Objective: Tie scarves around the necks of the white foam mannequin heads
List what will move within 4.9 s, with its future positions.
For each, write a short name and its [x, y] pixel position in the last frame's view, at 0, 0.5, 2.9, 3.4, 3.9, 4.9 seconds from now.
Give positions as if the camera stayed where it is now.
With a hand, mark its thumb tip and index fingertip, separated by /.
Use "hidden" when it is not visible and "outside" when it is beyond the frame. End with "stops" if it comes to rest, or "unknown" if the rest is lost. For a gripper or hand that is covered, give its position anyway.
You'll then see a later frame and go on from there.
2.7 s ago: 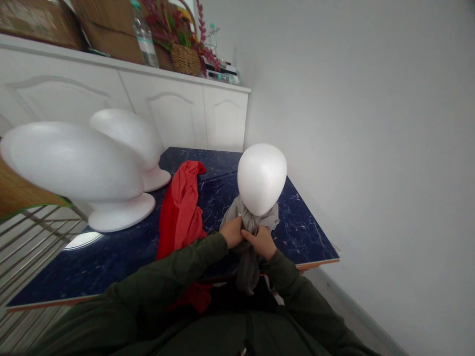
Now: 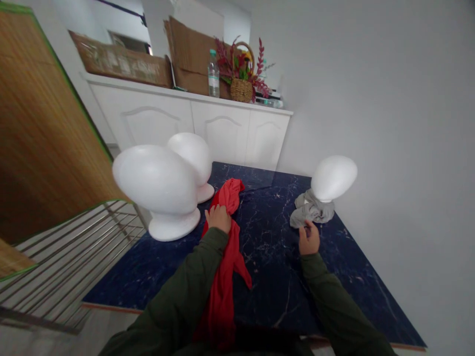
white foam mannequin head: [160, 187] [160, 187] [280, 228] [285, 231] stops
coral pink scarf: [231, 227] [261, 235] hidden [295, 324] [291, 260] [348, 218]
left hand: [227, 213]/[227, 211] [268, 255]/[272, 239] [261, 278]/[247, 244] [273, 325]/[274, 322] unknown
right hand: [303, 228]/[305, 221] [272, 217]/[259, 219] unknown

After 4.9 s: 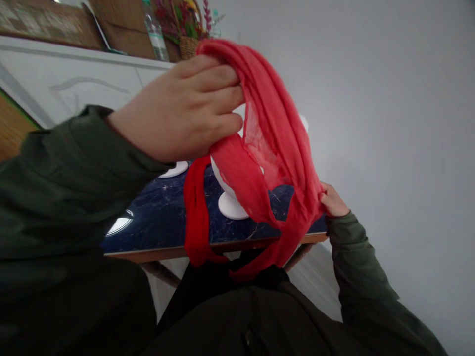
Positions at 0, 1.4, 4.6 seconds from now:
coral pink scarf: [275, 143] [243, 169] [227, 218]
left hand: [234, 126]/[225, 126] [263, 100]/[264, 98] [233, 215]/[240, 207]
right hand: [317, 197]/[301, 187] [242, 261]/[224, 225] [232, 224]/[233, 215]

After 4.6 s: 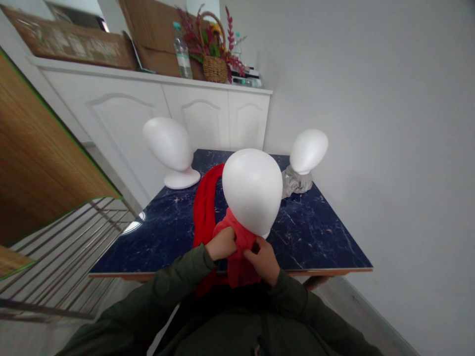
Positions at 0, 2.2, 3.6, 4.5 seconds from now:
white foam mannequin head: [252, 192] hidden [334, 176] [334, 176]
coral pink scarf: [240, 249] hidden [307, 201] [307, 201]
white foam mannequin head: [171, 148] [171, 148] [169, 147] [215, 179]
dark red scarf: [204, 210] [206, 228] [236, 218] hidden
left hand: [246, 243]/[253, 234] [208, 205]/[211, 197] [190, 177]/[167, 171] [231, 218]/[225, 202]

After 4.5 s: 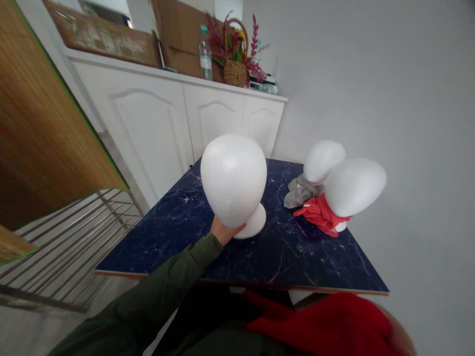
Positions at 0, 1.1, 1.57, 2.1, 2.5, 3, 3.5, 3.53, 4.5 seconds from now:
white foam mannequin head: [235, 184] [262, 205] stops
dark red scarf: hidden [297, 324] [239, 228] [280, 225] [279, 237] [276, 243] [247, 256] [248, 256] [245, 253]
left hand: [243, 224]/[237, 207] [253, 331]/[249, 329] [95, 175]/[146, 161] [203, 151]/[206, 150] [207, 239]/[219, 243] [237, 256]/[240, 247] [245, 264]/[249, 265] [246, 265]/[249, 266] [214, 230]/[217, 231]

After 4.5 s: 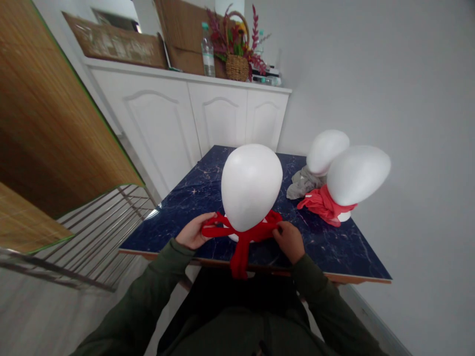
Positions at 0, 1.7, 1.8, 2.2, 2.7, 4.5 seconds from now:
white foam mannequin head: [251, 190] [251, 190] [251, 190] [251, 190] [251, 190] [357, 214]
dark red scarf: [245, 236] [240, 236] [240, 236] [240, 236] [240, 236] [321, 255]
left hand: [217, 217]/[220, 217] [209, 254]/[216, 250] [196, 241]/[201, 237] unknown
right hand: [275, 229]/[274, 232] [285, 273]/[272, 267] [287, 270]/[272, 261] unknown

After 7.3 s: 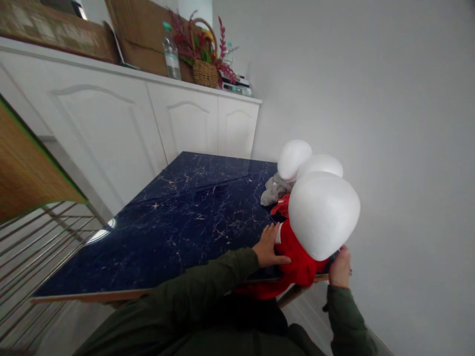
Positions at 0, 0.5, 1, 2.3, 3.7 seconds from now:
white foam mannequin head: [321, 218] [294, 206] [237, 182] stops
dark red scarf: [295, 262] [271, 261] [229, 229] [252, 234] [188, 212]
right hand: [345, 250]/[336, 240] [291, 241]/[288, 230] [242, 207]/[240, 207] [278, 220]/[274, 220] [236, 265]/[234, 253]

